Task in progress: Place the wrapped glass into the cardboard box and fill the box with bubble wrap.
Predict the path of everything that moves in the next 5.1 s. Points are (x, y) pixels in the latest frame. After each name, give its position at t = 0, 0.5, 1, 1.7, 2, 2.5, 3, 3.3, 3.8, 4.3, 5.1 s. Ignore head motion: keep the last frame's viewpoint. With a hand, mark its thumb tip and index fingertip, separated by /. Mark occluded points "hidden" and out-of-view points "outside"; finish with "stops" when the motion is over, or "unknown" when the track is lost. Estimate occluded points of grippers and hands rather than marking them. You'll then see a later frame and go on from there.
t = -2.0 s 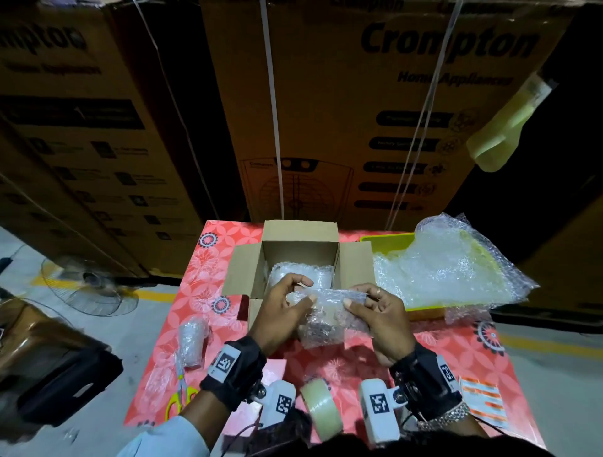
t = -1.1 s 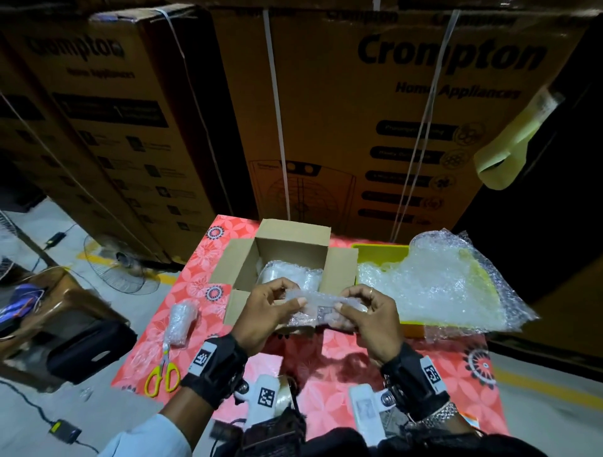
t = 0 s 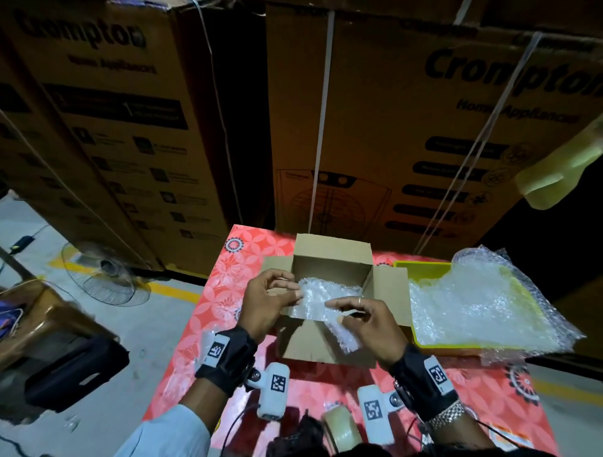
small bubble wrap piece: (332, 318) (299, 296) (293, 310) (295, 306) (297, 310) (296, 301) hidden hidden hidden hidden hidden
bubble wrap piece: hidden hidden hidden hidden hidden hidden hidden hidden (423, 306) (449, 303) (466, 312)
left hand: (299, 296)/(293, 281) (293, 327)/(285, 282) (293, 327)/(286, 280) (294, 326)/(286, 282) (294, 325)/(285, 281) (295, 326)/(287, 282) (314, 305)/(314, 279) (388, 312)/(396, 294) (410, 332)/(416, 314) (434, 324)/(431, 307) (431, 293)/(434, 297)
right hand: (341, 320)/(331, 309) (308, 297)/(300, 286) (298, 314)/(298, 309) (309, 303)/(294, 312) (318, 313)/(300, 319) (313, 305)/(297, 299) (375, 295)/(365, 290) (443, 341)/(438, 340) (422, 321)/(431, 311) (460, 310)/(459, 306) (480, 324)/(475, 312)

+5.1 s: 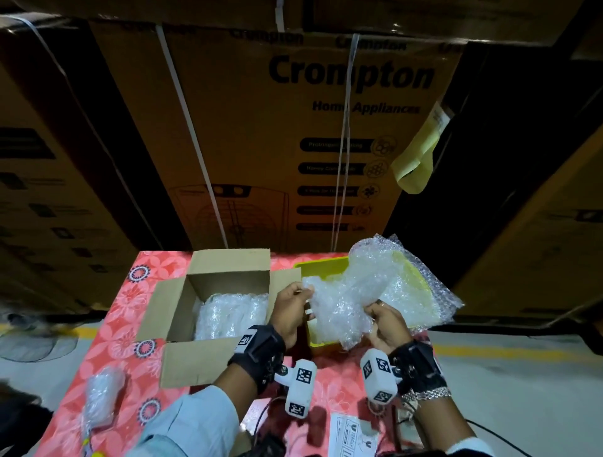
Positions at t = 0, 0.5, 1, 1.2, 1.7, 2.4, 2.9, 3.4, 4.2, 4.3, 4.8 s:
bubble wrap piece: (345, 303) (282, 314) (268, 324) (246, 331) (224, 335) (216, 336) (241, 334) (254, 327) (256, 337) (257, 334) (261, 320)
left hand: (311, 291)/(311, 295) (261, 289)/(262, 299) (246, 309)/(257, 307) (227, 304)/(243, 304) (208, 328)/(208, 317) (195, 319)/(197, 305) (224, 306)/(230, 303) (236, 306)/(228, 314) (226, 306)/(232, 310) (217, 300)/(234, 311) (238, 306)/(239, 302)
right hand: (362, 312)/(356, 301) (328, 313)/(332, 312) (296, 315)/(297, 321) (262, 334)/(272, 335) (262, 327)/(262, 332) (235, 317)/(243, 318) (256, 307)/(266, 305) (268, 312)/(287, 316) (291, 317)/(283, 318) (297, 314)/(288, 318) (285, 317)/(294, 311)

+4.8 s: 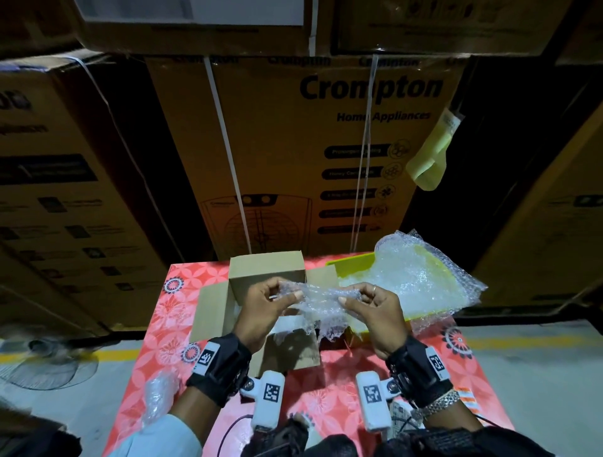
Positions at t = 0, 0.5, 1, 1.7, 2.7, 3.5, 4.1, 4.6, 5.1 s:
bubble wrap piece: (320, 306) (316, 308) (319, 303) (314, 308) (294, 289) (296, 304) (292, 313) (293, 302) (289, 305)
left hand: (299, 295)/(298, 292) (280, 296)/(288, 306) (291, 299)/(287, 298) (286, 307)/(280, 289) (250, 313)/(247, 288) (251, 337)/(223, 293) stops
right hand: (342, 301)/(349, 295) (349, 304)/(336, 300) (335, 306)/(341, 299) (323, 321)/(333, 301) (310, 309)/(303, 302) (294, 329)/(299, 325) (297, 308)/(300, 315) (289, 276)/(288, 285) (285, 288)/(285, 294)

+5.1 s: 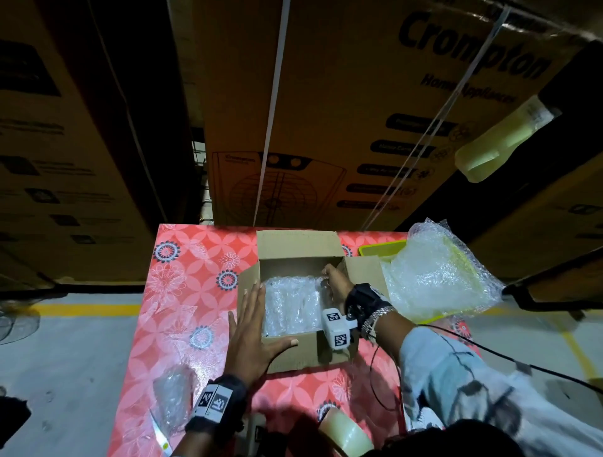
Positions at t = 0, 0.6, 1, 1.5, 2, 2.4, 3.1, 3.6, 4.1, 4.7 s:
medium bubble wrap sheet: hidden (441, 266) (441, 266) (441, 266) (435, 266) (488, 277) (463, 293) (411, 323) (320, 299) (303, 298)
left hand: (297, 340)/(260, 283) (295, 342)/(261, 283) (352, 317)/(348, 282) (433, 323)/(433, 296) (442, 310)/(442, 289) (493, 263)/(446, 233) (441, 296)/(451, 256) (361, 332)/(363, 276) (273, 296)/(275, 270) (262, 311)/(264, 287)
right hand: (320, 274)/(320, 281) (325, 295)/(317, 306) (420, 306)/(410, 308) (449, 262)/(459, 258) (453, 241)/(450, 241) (523, 246)/(524, 249) (467, 282)/(464, 262) (431, 304)/(435, 266) (353, 289)/(343, 260) (340, 290)/(334, 284)

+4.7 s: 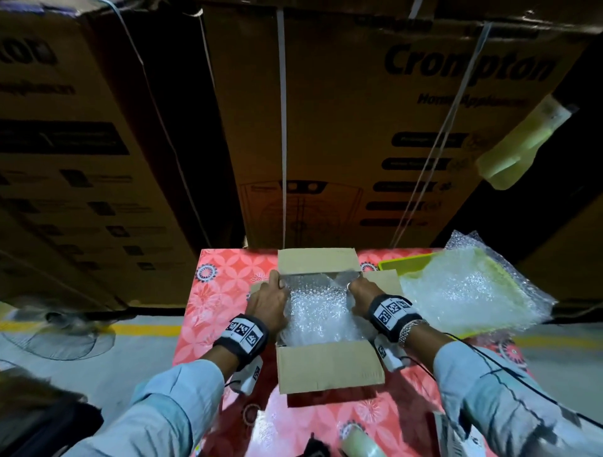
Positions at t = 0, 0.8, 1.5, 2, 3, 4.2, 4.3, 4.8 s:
left hand: (282, 323)/(284, 301) (296, 340)/(271, 300) (299, 343)/(272, 303) (300, 344)/(274, 303) (297, 351)/(272, 308) (301, 343)/(296, 317) (310, 342)/(308, 319) (427, 323)/(432, 302)
right hand: (358, 305)/(353, 298) (306, 315)/(294, 292) (334, 321)/(340, 305) (324, 335)/(355, 354) (296, 297)/(289, 302) (357, 350)/(345, 337) (365, 350)/(350, 340) (521, 290)/(523, 287)

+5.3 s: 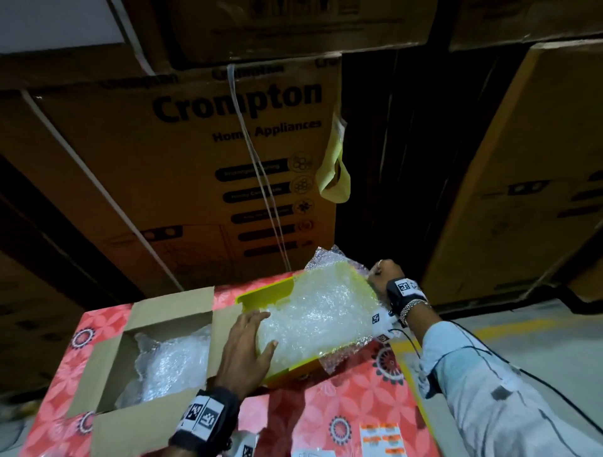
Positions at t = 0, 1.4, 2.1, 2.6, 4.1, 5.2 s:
large bubble wrap sheet: (339, 306) (218, 350) (161, 362) (141, 369) (166, 365) (147, 365)
left hand: (276, 343)/(271, 316) (190, 368)/(207, 366) (108, 338)/(95, 318) (98, 384)/(75, 343) (91, 409)/(111, 413) (119, 435)/(124, 415)
right hand: (374, 275)/(374, 279) (199, 291)/(215, 286) (203, 352)/(189, 335) (148, 354)/(149, 329) (172, 353)/(182, 346) (130, 411)/(192, 402)

